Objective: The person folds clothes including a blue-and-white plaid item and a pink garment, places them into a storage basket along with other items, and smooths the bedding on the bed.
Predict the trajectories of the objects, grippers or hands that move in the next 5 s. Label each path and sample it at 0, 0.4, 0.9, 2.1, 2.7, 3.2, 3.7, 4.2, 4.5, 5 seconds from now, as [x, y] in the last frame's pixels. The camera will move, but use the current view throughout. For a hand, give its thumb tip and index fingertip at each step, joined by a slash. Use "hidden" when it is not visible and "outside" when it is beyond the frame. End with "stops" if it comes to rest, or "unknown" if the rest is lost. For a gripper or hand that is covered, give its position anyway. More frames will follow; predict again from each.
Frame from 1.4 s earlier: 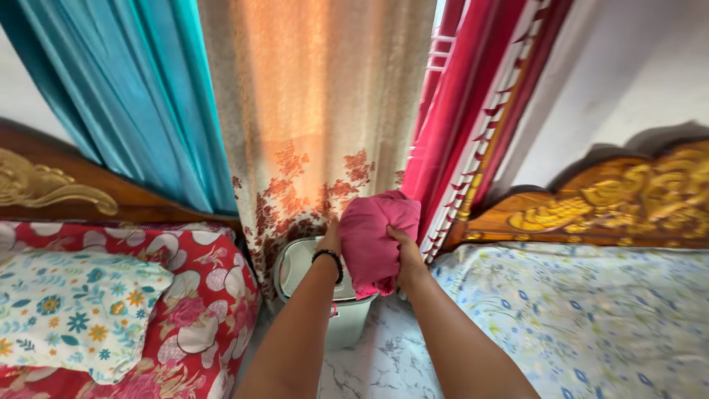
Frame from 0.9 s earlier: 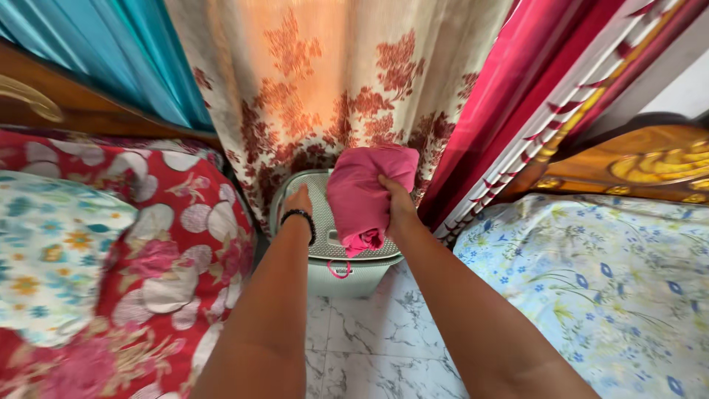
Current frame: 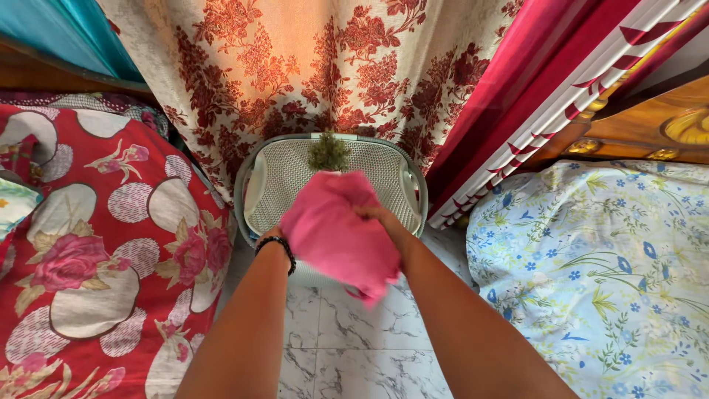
pink garment: [339, 233] [338, 266] [353, 253] [302, 243] [277, 232] [315, 248] [300, 249] [298, 262] [314, 253] hidden
grey perforated basket lid: [323, 191] [331, 187] [340, 159] [334, 184] [333, 179] [332, 184] [333, 188] [339, 197] [331, 189] [334, 188]
left hand: [294, 220]/[299, 234] [280, 214]/[276, 226] [290, 178]/[280, 193] [319, 234]/[296, 221] [311, 269]/[328, 249] [326, 233]/[325, 220] [327, 265]/[321, 256] [320, 256]/[315, 240] [302, 228]/[293, 216] [319, 241]/[312, 224]
right hand: [355, 209]/[345, 215] [350, 250]/[344, 252] [360, 232]/[356, 236] [332, 268]/[329, 242] [312, 229]/[318, 239] [304, 191]/[318, 179] [306, 212]/[322, 192] [311, 225]/[325, 201] [314, 220]/[325, 195] [314, 245]/[328, 206]

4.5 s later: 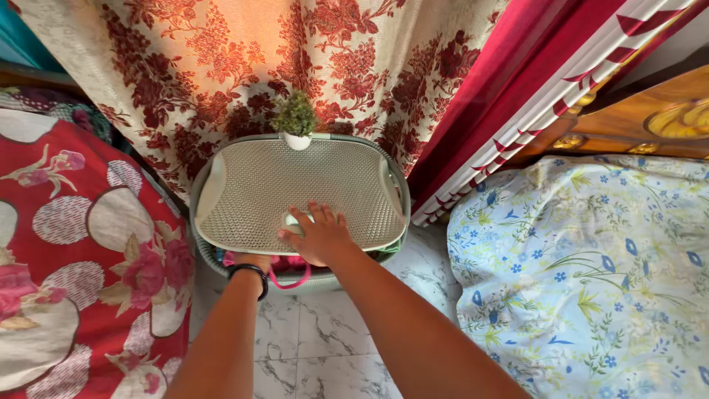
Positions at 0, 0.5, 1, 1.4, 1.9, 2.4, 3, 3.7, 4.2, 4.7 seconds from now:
small plant in white pot: [296, 121] [296, 121] [296, 121] [296, 121] [296, 121] [294, 133] [298, 190] stops
left hand: [272, 236]/[261, 223] [290, 253]/[282, 233] [282, 287]/[264, 276] [300, 235]/[294, 232] [296, 214]/[281, 204] [296, 206]/[280, 180] [304, 209]/[282, 177] [303, 222]/[273, 194] [299, 235]/[276, 205] [300, 237]/[276, 206]
right hand: [282, 234]/[295, 203] [283, 263]/[299, 214] [281, 249]/[298, 213] [302, 262]/[302, 221] [285, 155]/[319, 114] [296, 150]/[309, 121] [297, 213]/[319, 181] [312, 235]/[327, 204] stops

